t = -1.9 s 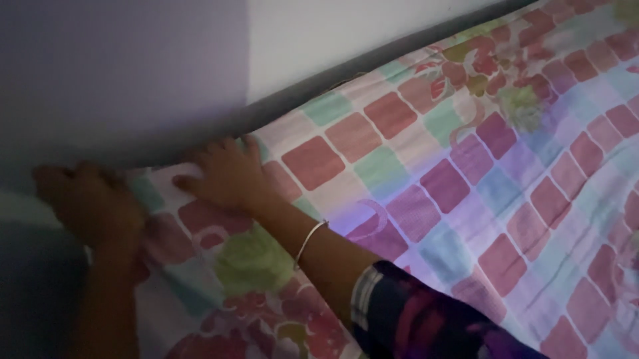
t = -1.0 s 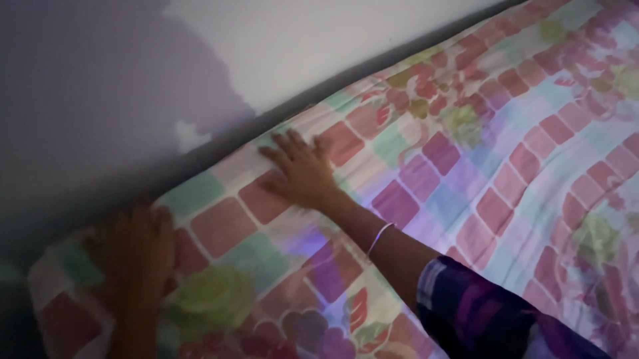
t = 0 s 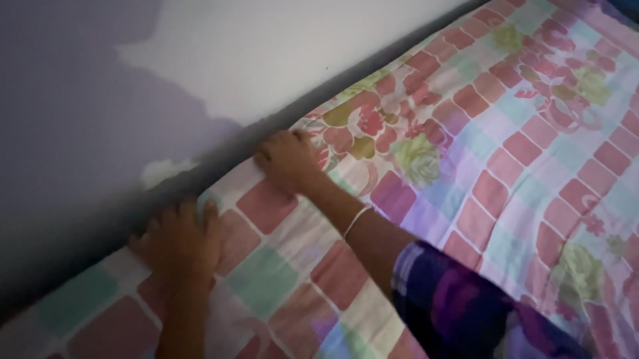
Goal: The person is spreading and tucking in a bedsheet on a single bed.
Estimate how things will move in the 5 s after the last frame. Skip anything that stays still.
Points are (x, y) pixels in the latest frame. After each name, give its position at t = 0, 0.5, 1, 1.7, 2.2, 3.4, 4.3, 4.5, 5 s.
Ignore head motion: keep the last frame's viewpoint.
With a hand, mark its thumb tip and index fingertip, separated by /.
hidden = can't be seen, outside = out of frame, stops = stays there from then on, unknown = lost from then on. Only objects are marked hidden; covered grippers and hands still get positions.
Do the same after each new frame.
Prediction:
pink checkered floral bedsheet: (469, 199) (475, 194) (468, 187) (423, 216) (385, 243) (314, 292) (282, 310) (292, 305) (298, 295)
left hand: (211, 206)/(188, 199) (218, 206)/(198, 200) (219, 203)/(202, 194) (113, 288)/(78, 264) (103, 288)/(85, 274) outside outside outside (5, 336)/(2, 329)
right hand: (260, 161)/(263, 156) (265, 141)/(260, 137) (238, 192)/(239, 168) (237, 187)/(237, 166) (140, 294)/(146, 250) (114, 304)/(105, 273) outside/(22, 328) outside/(17, 329) outside

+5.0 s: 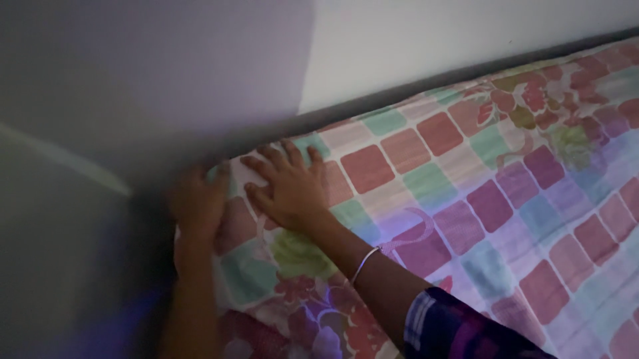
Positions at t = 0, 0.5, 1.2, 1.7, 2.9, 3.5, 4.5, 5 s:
pink checkered floral bedsheet: (459, 209) (470, 227) (500, 261) (511, 272) (484, 249) (480, 254) (560, 344) outside
left hand: (225, 164)/(213, 162) (206, 248)/(183, 247) (184, 311)/(173, 319) (232, 296)/(204, 272) (243, 208)/(216, 182) (291, 332)/(263, 312) outside outside
right hand: (248, 188)/(245, 155) (256, 195)/(256, 159) (274, 275)/(276, 226) (272, 289)/(282, 240) (298, 220)/(305, 181) (305, 236)/(305, 199) outside outside

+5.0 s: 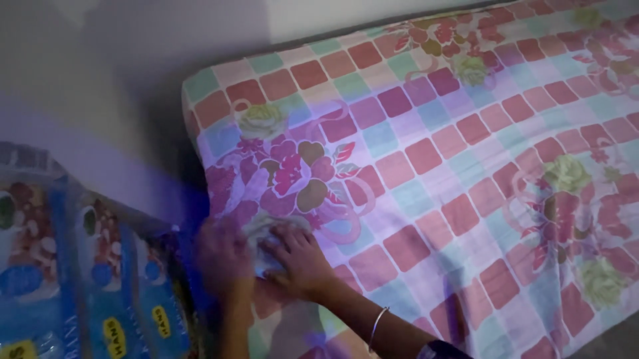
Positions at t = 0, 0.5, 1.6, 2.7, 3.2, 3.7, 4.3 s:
pink checkered floral bedsheet: (429, 175) (440, 184) (486, 250) (492, 325) (497, 302) (525, 330) (465, 235)
left hand: (240, 237)/(230, 217) (271, 302)/(253, 282) outside unknown
right hand: (269, 276)/(265, 243) (277, 314)/(285, 288) outside outside outside outside outside

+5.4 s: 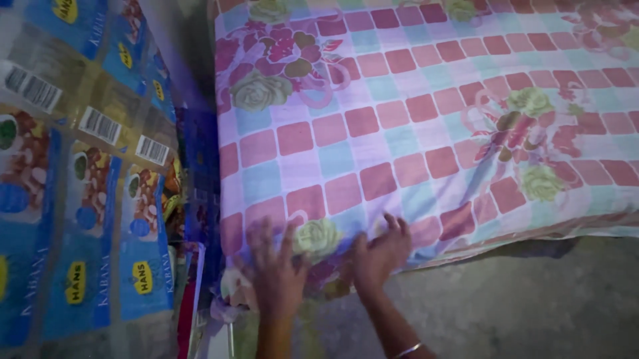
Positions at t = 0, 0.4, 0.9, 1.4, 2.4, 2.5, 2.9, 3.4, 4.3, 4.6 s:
pink checkered floral bedsheet: (414, 120) (434, 127) (447, 141) (433, 151) (417, 167) (412, 167) (405, 171) (393, 173) (479, 165) (494, 155)
left hand: (302, 252)/(280, 221) (325, 272)/(317, 227) (364, 268)/(345, 236) (352, 272)/(333, 272) (350, 291)/(347, 287) (348, 292)/(343, 289) (341, 317)/(339, 310) outside (398, 269)/(392, 232) (408, 269)/(387, 229)
right hand: (360, 239)/(384, 217) (340, 237)/(353, 206) (389, 291)/(374, 261) (419, 257)/(409, 259) (444, 308)/(434, 308) (453, 313)/(442, 315) (462, 331)/(453, 339) (453, 329)/(451, 332) (422, 268)/(427, 222) (478, 254)/(501, 190)

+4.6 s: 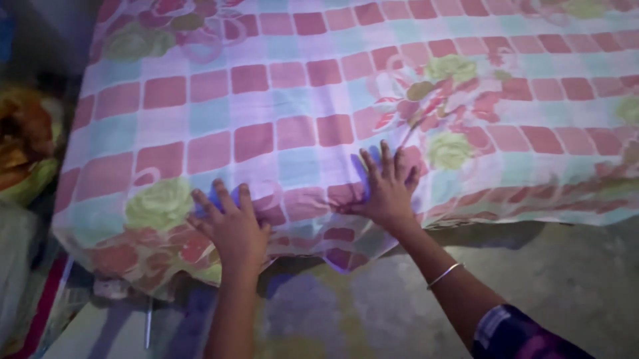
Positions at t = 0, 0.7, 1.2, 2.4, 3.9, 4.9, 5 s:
pink checkered floral bedsheet: (349, 115) (401, 105) (444, 100) (437, 108) (407, 138) (422, 140) (418, 140)
left hand: (268, 225)/(245, 185) (365, 203)/(372, 160) (422, 205)/(408, 166) (430, 233)/(414, 227) (396, 260)/(394, 262) (396, 263)/(396, 262) (394, 270)/(393, 271)
right hand: (340, 213)/(360, 151) (368, 210)/(379, 152) (440, 204)/(445, 174) (507, 217)/(503, 215) (480, 224)/(477, 228) (443, 252)/(437, 251) (436, 253)/(428, 255)

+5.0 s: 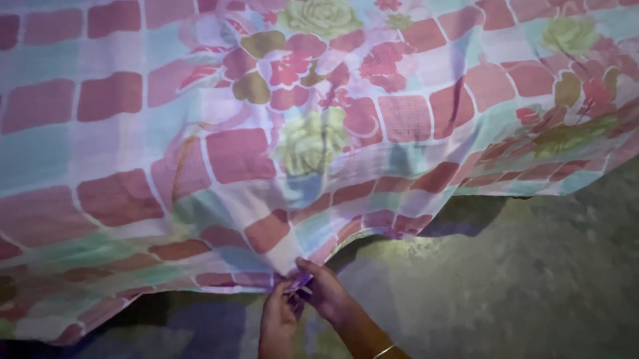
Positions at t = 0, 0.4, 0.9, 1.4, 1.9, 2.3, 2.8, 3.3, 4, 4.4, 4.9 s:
pink checkered floral bedsheet: (300, 115) (294, 113) (285, 92) (268, 66) (244, 50) (235, 48) (217, 35) (145, 17) (142, 40) (122, 32) (184, 48)
left hand: (284, 281)/(286, 281) (206, 312)/(216, 298) (215, 215)/(183, 199) (129, 165)/(111, 139) (165, 146)/(159, 120) (85, 163)/(59, 137) (93, 174)/(64, 145) outside outside outside (82, 149)/(67, 123)
right hand: (300, 261)/(297, 263) (303, 279)/(304, 283) (321, 214)/(341, 194) (220, 141)/(227, 108) (217, 147)/(226, 116) (213, 151)/(222, 118) (201, 156)/(219, 123) (24, 185)/(46, 146) outside outside/(12, 169) (230, 136)/(249, 112)

